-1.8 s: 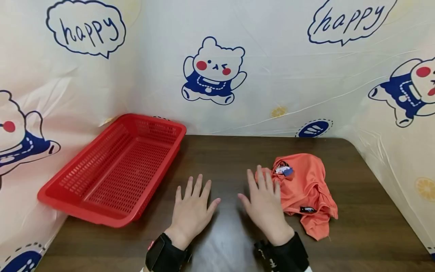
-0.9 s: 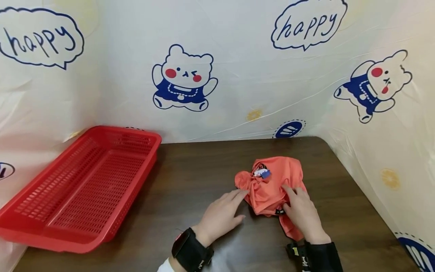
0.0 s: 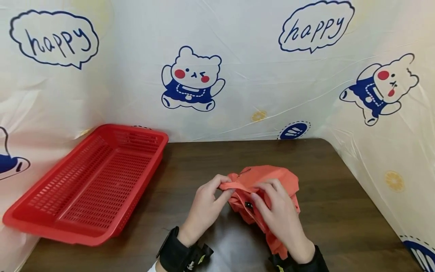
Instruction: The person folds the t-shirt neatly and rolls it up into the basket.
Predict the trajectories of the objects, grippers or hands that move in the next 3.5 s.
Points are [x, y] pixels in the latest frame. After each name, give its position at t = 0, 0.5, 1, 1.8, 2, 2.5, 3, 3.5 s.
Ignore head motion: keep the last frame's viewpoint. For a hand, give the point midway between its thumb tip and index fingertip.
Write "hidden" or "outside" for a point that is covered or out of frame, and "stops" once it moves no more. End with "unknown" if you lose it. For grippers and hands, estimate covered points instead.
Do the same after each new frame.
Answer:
orange printed t-shirt: [265, 195] [266, 201] [248, 214] [233, 221] [231, 224] [233, 228] [230, 231] [231, 232]
left hand: [228, 188] [222, 196] [226, 207] [189, 170] [195, 173] [201, 197] [209, 208] [201, 209]
right hand: [247, 192] [221, 196] [245, 194] [282, 186] [277, 182] [284, 193] [222, 213] [252, 199]

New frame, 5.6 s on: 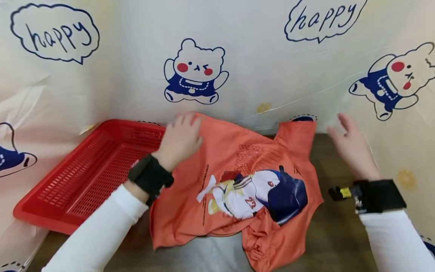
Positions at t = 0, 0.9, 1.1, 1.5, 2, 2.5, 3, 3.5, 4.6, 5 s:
orange printed t-shirt: [239, 189] [242, 190] [242, 190] [240, 191] [240, 192] [240, 190] [239, 184] [241, 188] [241, 207] [241, 202]
left hand: [196, 134] [190, 199] [187, 210] [182, 212] [181, 217] [186, 230] [154, 229] [165, 237] [194, 213] [202, 198]
right hand: [323, 125] [277, 206] [268, 222] [279, 232] [312, 217] [299, 245] [326, 223] [340, 219] [296, 219] [291, 214]

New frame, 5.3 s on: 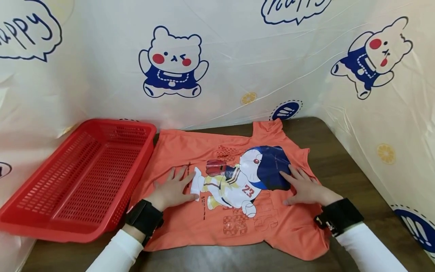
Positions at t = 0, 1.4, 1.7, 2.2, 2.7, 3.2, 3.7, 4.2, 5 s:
orange printed t-shirt: [230, 187] [229, 172] [229, 173] [226, 174] [227, 176] [226, 177] stops
left hand: [189, 183] [184, 178] [171, 206] [158, 221] [197, 227] [264, 245] [276, 233] [271, 207] [276, 217]
right hand: [276, 187] [297, 175] [307, 207] [313, 225] [303, 242] [288, 256] [288, 227] [283, 218] [299, 208]

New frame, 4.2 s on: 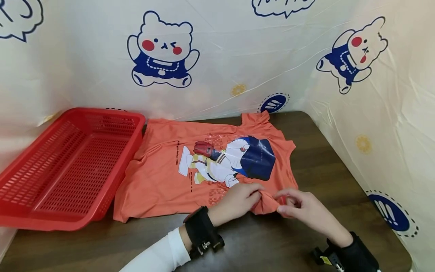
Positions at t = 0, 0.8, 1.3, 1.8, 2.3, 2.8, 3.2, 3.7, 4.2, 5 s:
orange printed t-shirt: [212, 165] [213, 165] [214, 165] [215, 171] [217, 171] [220, 167] [225, 167] [225, 167] [225, 167] [226, 188]
left hand: [259, 194] [263, 203] [260, 200] [236, 229] [170, 186] [170, 179] [155, 199] [138, 227] [134, 218] [128, 257]
right hand: [270, 204] [285, 195] [296, 192] [292, 207] [269, 172] [270, 163] [272, 160] [265, 233] [280, 232] [298, 262]

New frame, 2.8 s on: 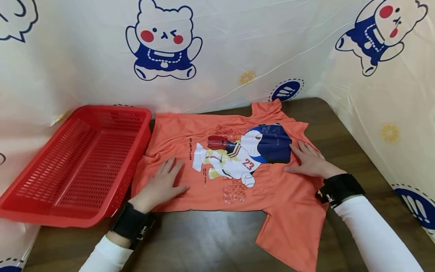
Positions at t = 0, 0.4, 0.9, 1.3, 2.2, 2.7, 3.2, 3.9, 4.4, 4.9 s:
orange printed t-shirt: [230, 162] [234, 162] [234, 163] [234, 163] [236, 186] [233, 191] [237, 168] [236, 169] [236, 165] [235, 164]
left hand: [178, 176] [164, 197] [148, 226] [143, 217] [139, 255] [131, 244] [146, 159] [150, 164] [139, 165] [135, 173]
right hand: [282, 157] [285, 154] [278, 233] [294, 231] [315, 265] [325, 242] [300, 132] [296, 157] [299, 137] [292, 142]

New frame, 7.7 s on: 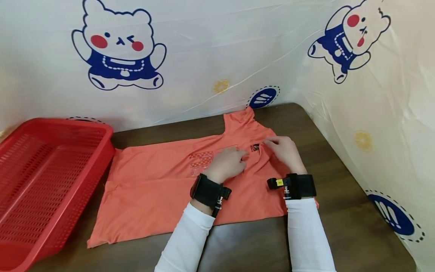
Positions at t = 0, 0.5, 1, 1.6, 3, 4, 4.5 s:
left hand: [241, 158] [238, 154] [247, 165] [247, 171] [241, 166] [240, 164] [188, 182]
right hand: [259, 140] [263, 137] [265, 138] [277, 163] [254, 142] [250, 142] [246, 158]

